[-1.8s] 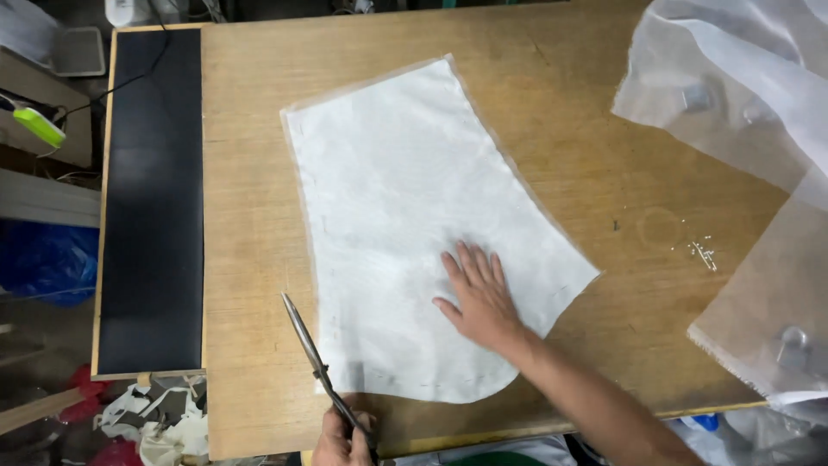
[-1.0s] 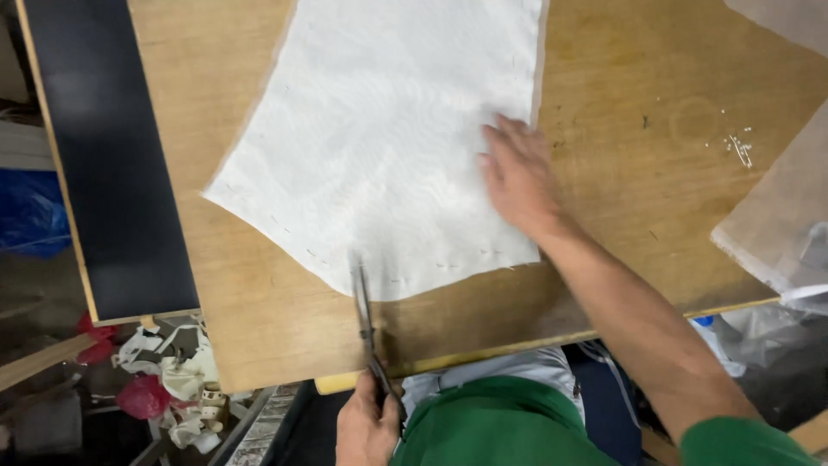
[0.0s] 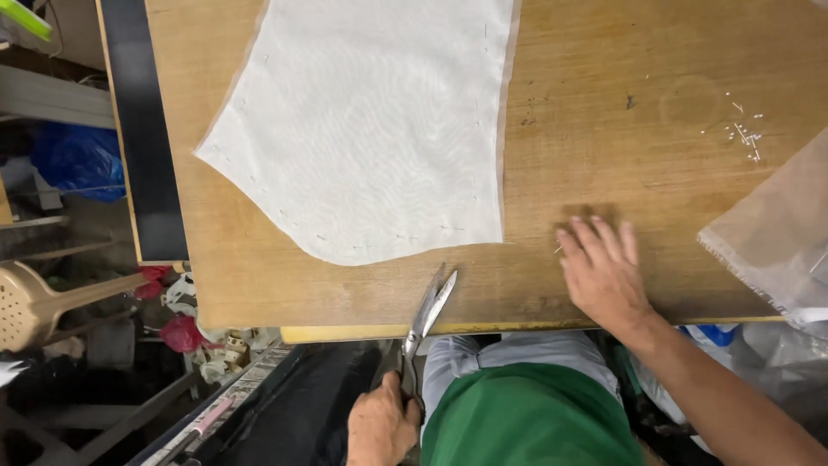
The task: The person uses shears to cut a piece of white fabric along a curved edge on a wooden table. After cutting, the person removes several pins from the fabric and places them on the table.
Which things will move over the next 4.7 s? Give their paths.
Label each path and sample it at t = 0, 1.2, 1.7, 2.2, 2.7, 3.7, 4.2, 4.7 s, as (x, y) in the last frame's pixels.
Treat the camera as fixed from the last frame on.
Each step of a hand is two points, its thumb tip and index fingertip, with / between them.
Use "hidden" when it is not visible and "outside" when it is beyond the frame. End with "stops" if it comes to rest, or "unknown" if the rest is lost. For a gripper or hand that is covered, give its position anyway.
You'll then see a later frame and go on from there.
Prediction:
metal tailor's shears: (413, 339) (462, 320) (504, 310) (509, 302) (510, 299) (507, 283) (504, 269) (502, 256)
left hand: (413, 400)/(395, 393) (467, 376)/(448, 367) (524, 366)/(515, 371) (527, 359)/(531, 357) (522, 362)/(534, 355) (517, 344)/(531, 337) (514, 331)/(526, 326) (511, 314)/(523, 308)
right hand: (556, 259)/(554, 230) (543, 266)/(533, 233) stops

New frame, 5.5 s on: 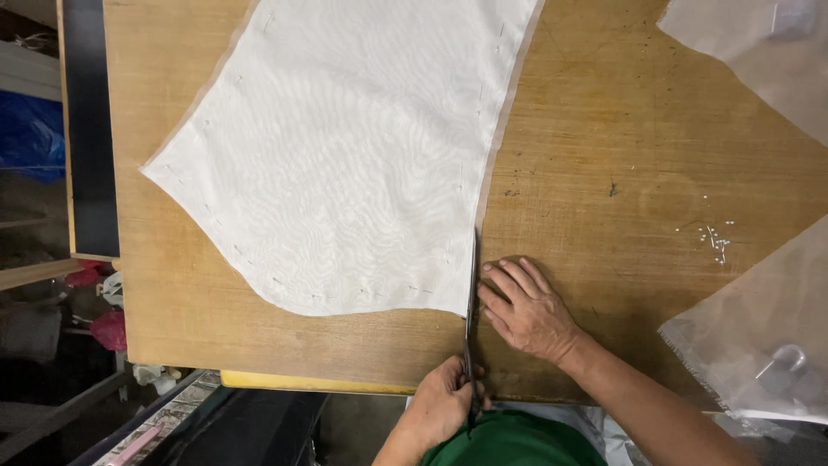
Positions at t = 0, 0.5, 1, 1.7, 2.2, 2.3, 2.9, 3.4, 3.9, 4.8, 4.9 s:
metal tailor's shears: (468, 320) (471, 304) (474, 281) (476, 262) (482, 231) (482, 229) (486, 207) (487, 191) (489, 179) (501, 142) (502, 138)
left hand: (473, 384)/(484, 380) (470, 370)/(482, 368) (468, 348)/(474, 350) (466, 323)/(471, 328) (474, 297)/(482, 302) (473, 298)/(481, 299) (474, 271)/(488, 275) (479, 253)/(490, 257) (482, 238)/(492, 245) (484, 209)/(501, 208) (486, 207)/(503, 204)

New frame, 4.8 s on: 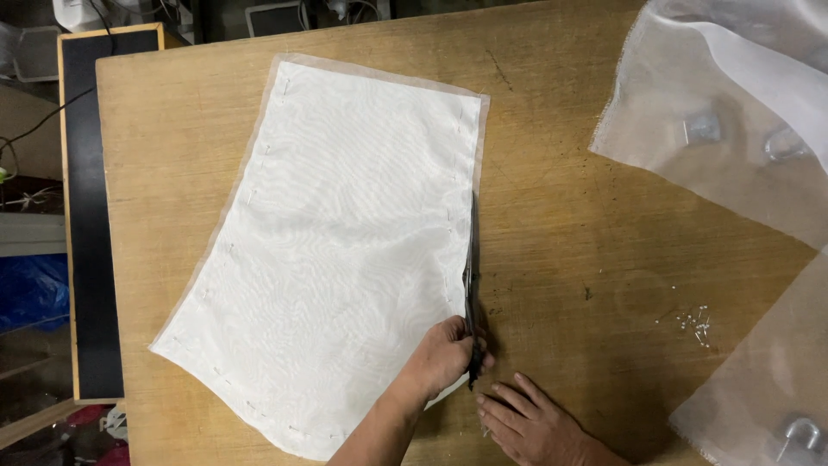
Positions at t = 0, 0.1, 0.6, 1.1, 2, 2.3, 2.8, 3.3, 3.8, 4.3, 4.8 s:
metal tailor's shears: (471, 282) (471, 279) (472, 255) (473, 234) (476, 202) (476, 198) (478, 183) (480, 172) (524, 352) outside outside
thin sheer fabric strip: hidden hidden hidden hidden hidden hidden hidden hidden (498, 265) (517, 313) (532, 393)
left hand: (467, 350)/(483, 345) (468, 347)/(483, 341) (469, 324)/(485, 317) (473, 303)/(486, 296) (484, 269)/(492, 264) (481, 265)/(494, 265) (480, 248)/(493, 242) (478, 238)/(493, 231) (512, 437)/(518, 424) outside outside
right hand: (491, 432)/(481, 413) (492, 429)/(482, 414) (493, 426)/(490, 418) (493, 428)/(490, 419) (484, 425)/(482, 415) (492, 428)/(483, 422) (488, 425)/(488, 419) (494, 427)/(487, 419) (503, 443)/(501, 427) (551, 461)/(546, 452) outside

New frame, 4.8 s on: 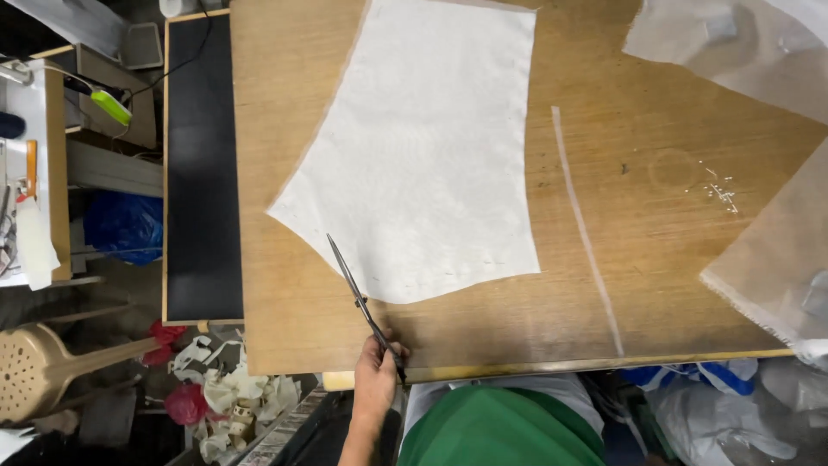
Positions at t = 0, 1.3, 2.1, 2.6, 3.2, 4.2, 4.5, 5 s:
metal tailor's shears: (361, 302) (371, 352) (327, 345) (335, 353) (331, 356) (343, 307) stops
pinned white fabric piece: (424, 153) (433, 154) (487, 139) (492, 148) stops
left hand: (392, 349)/(394, 334) (417, 391)/(410, 376) (331, 399)/(320, 401) (323, 402)/(312, 394) (323, 408)/(311, 402) (328, 357)/(329, 358) (327, 357)/(326, 360) (328, 354)/(340, 355)
right hand: (604, 415)/(602, 406) (493, 232)/(500, 198) (474, 260)/(479, 222) (398, 253)/(401, 211) (392, 252)/(396, 208) stops

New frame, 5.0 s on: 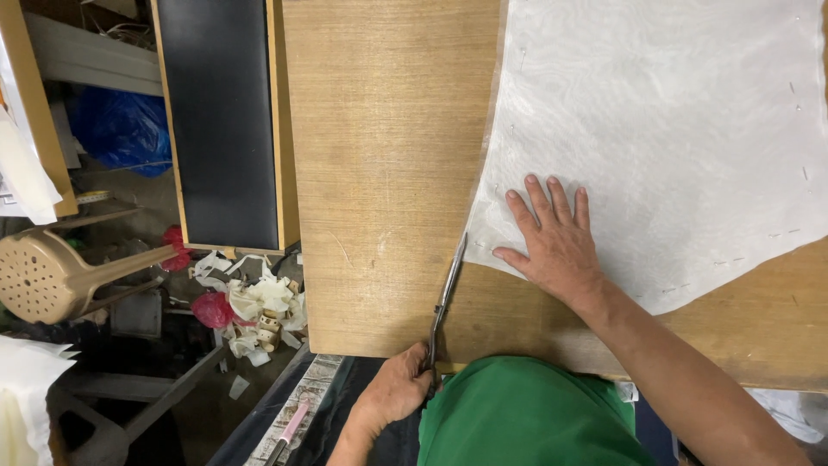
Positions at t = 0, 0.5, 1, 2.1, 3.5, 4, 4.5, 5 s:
metal tailor's shears: (440, 311) (445, 297) (444, 297) (454, 270) (446, 271) (422, 302) (455, 268) (463, 264)
left hand: (427, 374)/(439, 373) (436, 361)/(444, 361) (435, 360)/(443, 361) (450, 330)/(456, 329) (443, 334)/(432, 328) (418, 361)/(402, 355) (449, 330)/(446, 327) (462, 325)/(466, 324)

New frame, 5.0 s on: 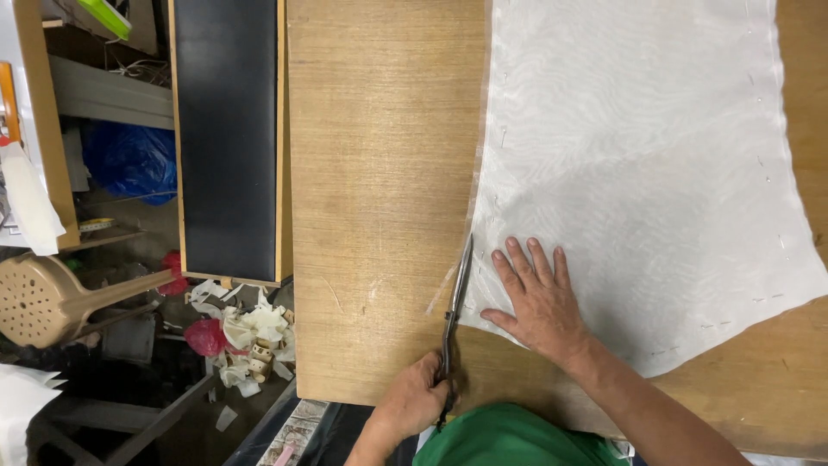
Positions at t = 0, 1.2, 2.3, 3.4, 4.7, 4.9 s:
metal tailor's shears: (452, 317) (462, 285) (471, 250) (476, 215) (477, 161) (477, 162)
left hand: (448, 381)/(452, 379) (461, 351)/(471, 354) (480, 315)/(483, 320) (489, 279)/(493, 285) (489, 228)/(500, 228) (486, 228)/(501, 225)
right hand: (483, 314)/(496, 255) (480, 324)/(497, 261) (483, 327)/(496, 268) (483, 334)/(498, 272) (484, 340)/(498, 278) (486, 342)/(499, 280)

